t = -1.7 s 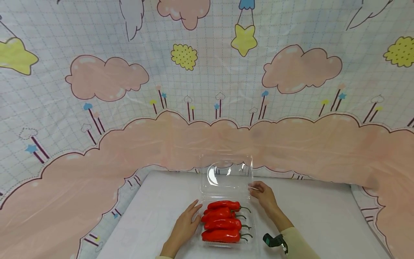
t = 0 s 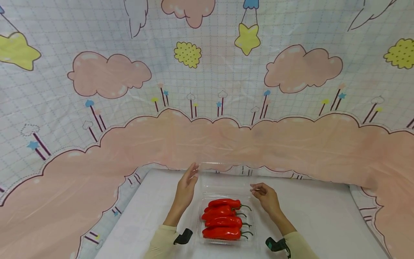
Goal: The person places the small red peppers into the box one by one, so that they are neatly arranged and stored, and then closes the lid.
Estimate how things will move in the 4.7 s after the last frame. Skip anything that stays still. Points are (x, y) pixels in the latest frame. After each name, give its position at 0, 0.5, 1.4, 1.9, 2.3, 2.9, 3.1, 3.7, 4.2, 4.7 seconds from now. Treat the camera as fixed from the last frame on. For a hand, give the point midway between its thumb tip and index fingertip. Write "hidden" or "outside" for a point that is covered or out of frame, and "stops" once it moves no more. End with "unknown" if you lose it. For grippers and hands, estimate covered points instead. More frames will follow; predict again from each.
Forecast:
clear plastic hinged box lid: (225, 178) (226, 179) (227, 183) (226, 188) (226, 193) (226, 198) (227, 200) (226, 205) (226, 209) (226, 210)
left hand: (192, 169) (193, 171) (190, 180) (191, 188) (191, 195) (193, 200) (194, 203) (195, 209) (194, 215) (194, 219)
right hand: (247, 190) (256, 181) (255, 183) (254, 191) (253, 198) (251, 205) (250, 208) (249, 215) (249, 219) (249, 222)

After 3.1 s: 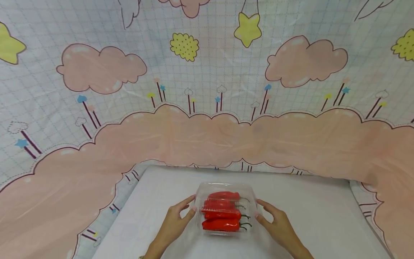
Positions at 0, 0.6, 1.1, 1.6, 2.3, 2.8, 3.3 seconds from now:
clear plastic hinged box lid: (226, 198) (226, 202) (226, 207) stops
left hand: (192, 201) (193, 207) (193, 212) (192, 216) stops
right hand: (250, 206) (248, 213) (248, 217) (249, 220) stops

